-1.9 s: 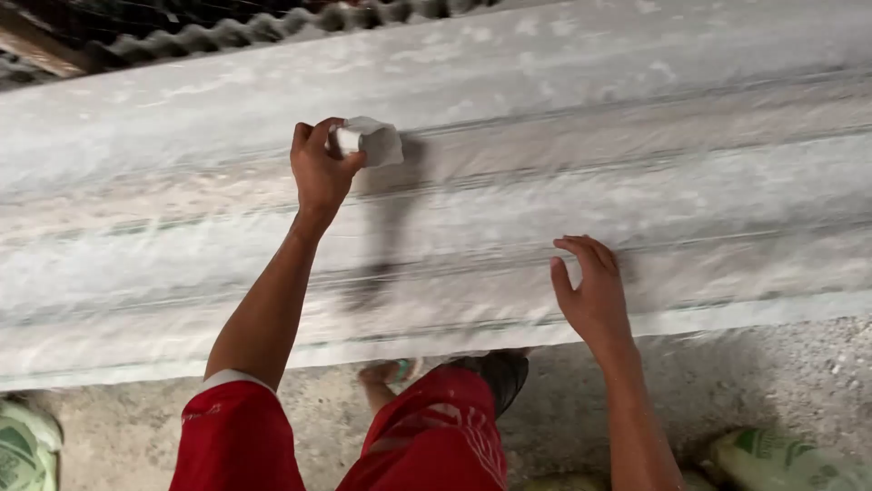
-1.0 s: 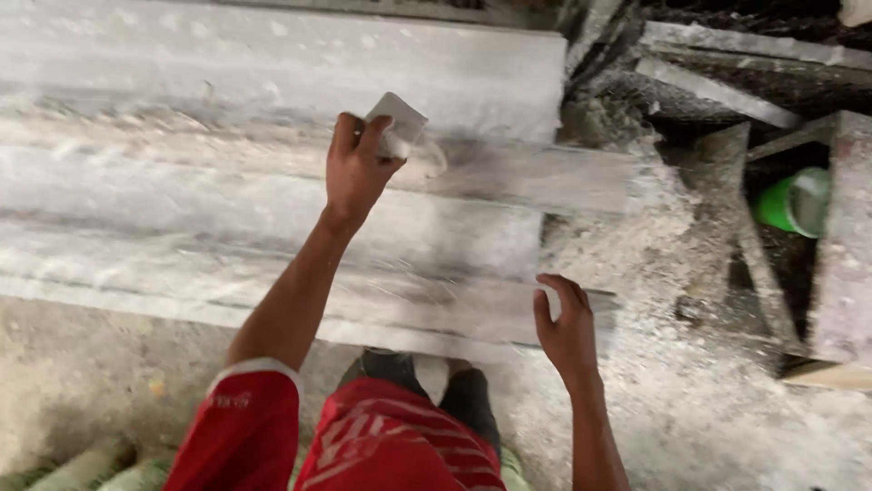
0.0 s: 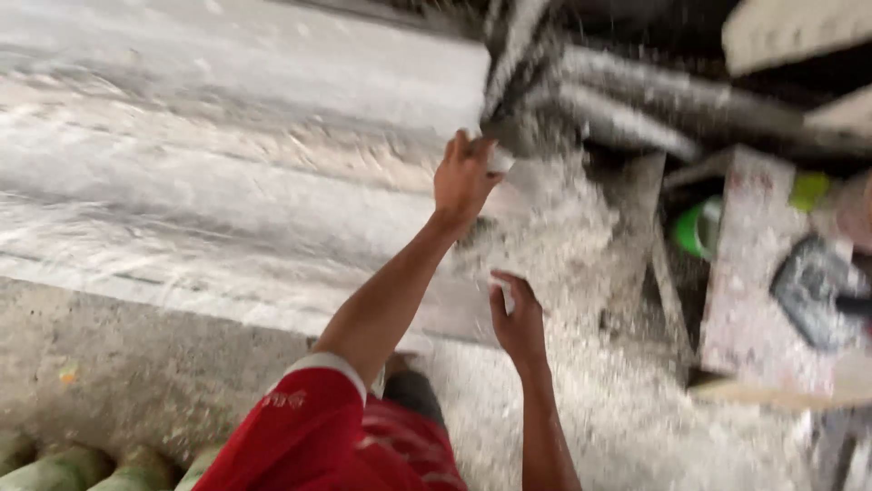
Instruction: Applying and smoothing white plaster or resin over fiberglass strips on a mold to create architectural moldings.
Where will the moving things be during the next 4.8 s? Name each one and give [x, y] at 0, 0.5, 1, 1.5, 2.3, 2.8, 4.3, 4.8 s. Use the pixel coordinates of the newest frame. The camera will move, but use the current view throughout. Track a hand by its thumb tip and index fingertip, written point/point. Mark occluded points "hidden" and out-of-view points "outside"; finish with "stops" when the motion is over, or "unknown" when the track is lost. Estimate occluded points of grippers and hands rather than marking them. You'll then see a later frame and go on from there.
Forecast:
small white plastic scoop: [490, 154] [37, 239] outside outside outside outside outside outside
left hand: [501, 177]/[492, 143] [30, 260]/[30, 263] outside outside outside outside outside outside
right hand: [495, 285]/[492, 273] [276, 243]/[277, 236] outside outside outside outside outside outside

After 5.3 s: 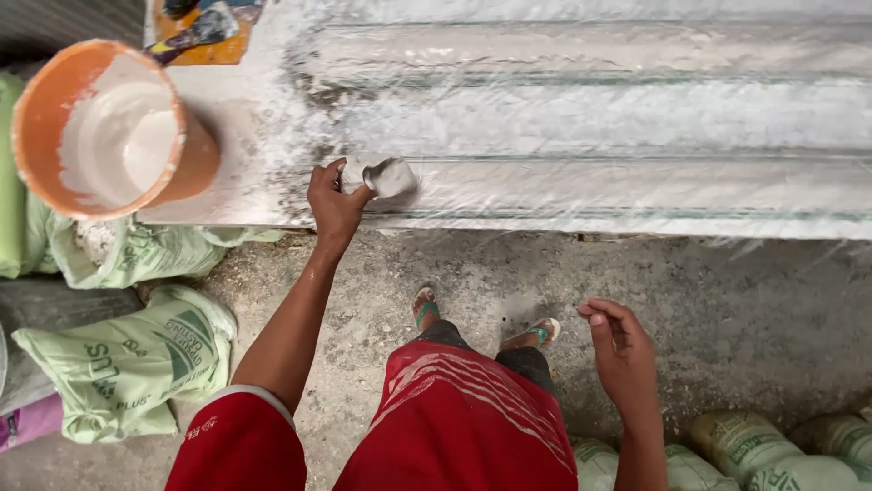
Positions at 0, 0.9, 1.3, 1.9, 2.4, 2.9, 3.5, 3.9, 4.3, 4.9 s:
small white plastic scoop: [383, 179] outside outside outside outside outside outside outside outside [455, 157]
left hand: [369, 184]/[348, 159] [844, 178]/[847, 152] outside outside outside outside outside outside outside [457, 171]/[430, 158]
right hand: [595, 320]/[589, 303] outside outside outside outside outside outside outside outside [764, 103]/[743, 108]

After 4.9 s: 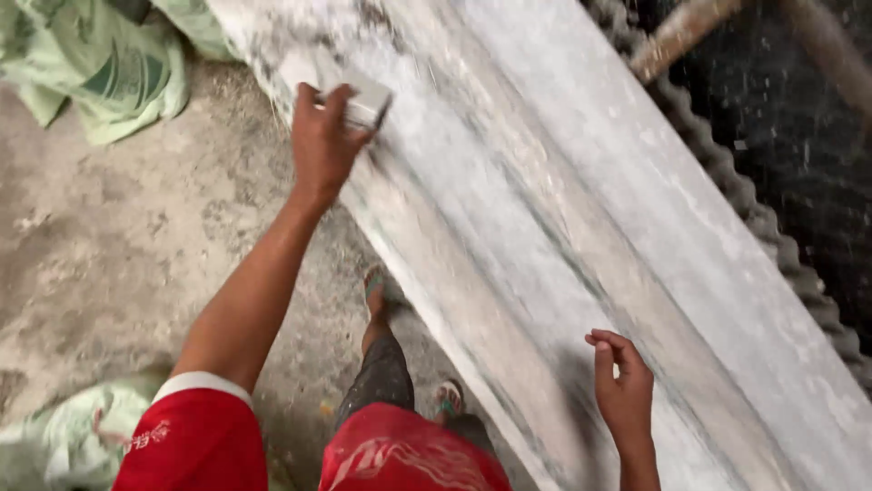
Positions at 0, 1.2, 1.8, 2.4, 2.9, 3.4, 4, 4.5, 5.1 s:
small white plastic scoop: [360, 102] outside stops
left hand: [368, 131]/[349, 87] [289, 0]/outside [337, 166]/[315, 150] outside/[532, 457] outside outside outside outside outside
right hand: [604, 344]/[593, 336] [403, 6]/outside [521, 169]/[521, 131] [707, 441]/[701, 393] outside outside outside outside outside

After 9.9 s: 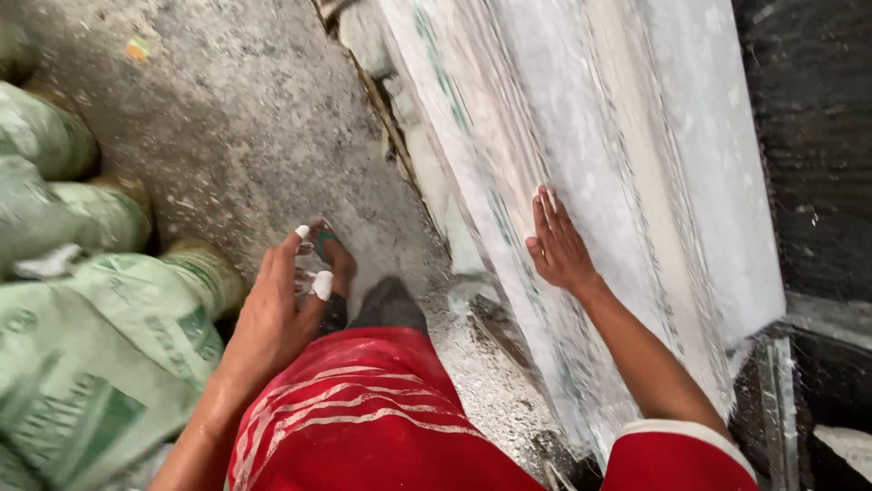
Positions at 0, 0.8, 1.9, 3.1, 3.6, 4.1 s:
left hand: [326, 283]/[303, 234] outside/[492, 475] outside/[469, 457] outside outside outside
right hand: [526, 242]/[533, 199] [617, 470]/[623, 432] [569, 383]/[598, 366] outside outside outside

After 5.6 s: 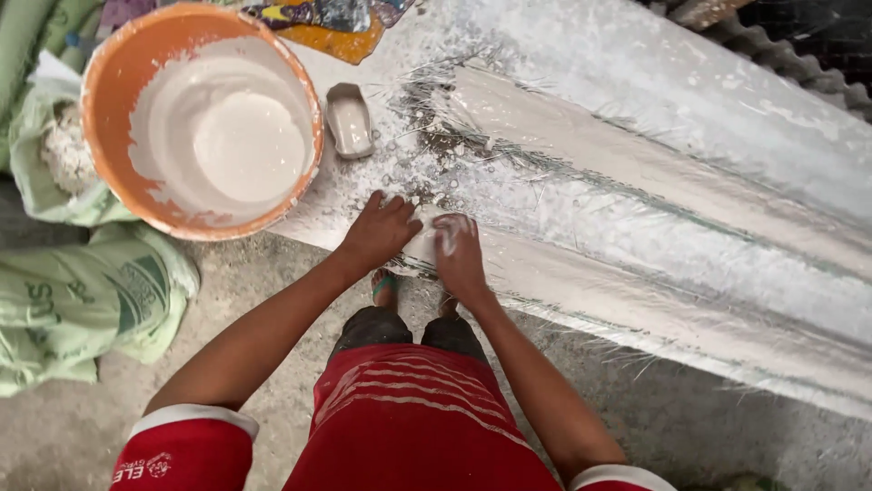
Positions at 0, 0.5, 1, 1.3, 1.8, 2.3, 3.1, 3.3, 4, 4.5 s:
left hand: [403, 231]/[408, 229] [397, 213]/[418, 207] [507, 248]/[528, 243] [593, 277]/[612, 271] [760, 333]/[775, 325] outside outside outside outside outside
right hand: [439, 233]/[432, 229] [503, 273]/[533, 254] [555, 285]/[586, 269] [638, 309]/[664, 294] [781, 373]/[806, 358] outside outside outside outside outside

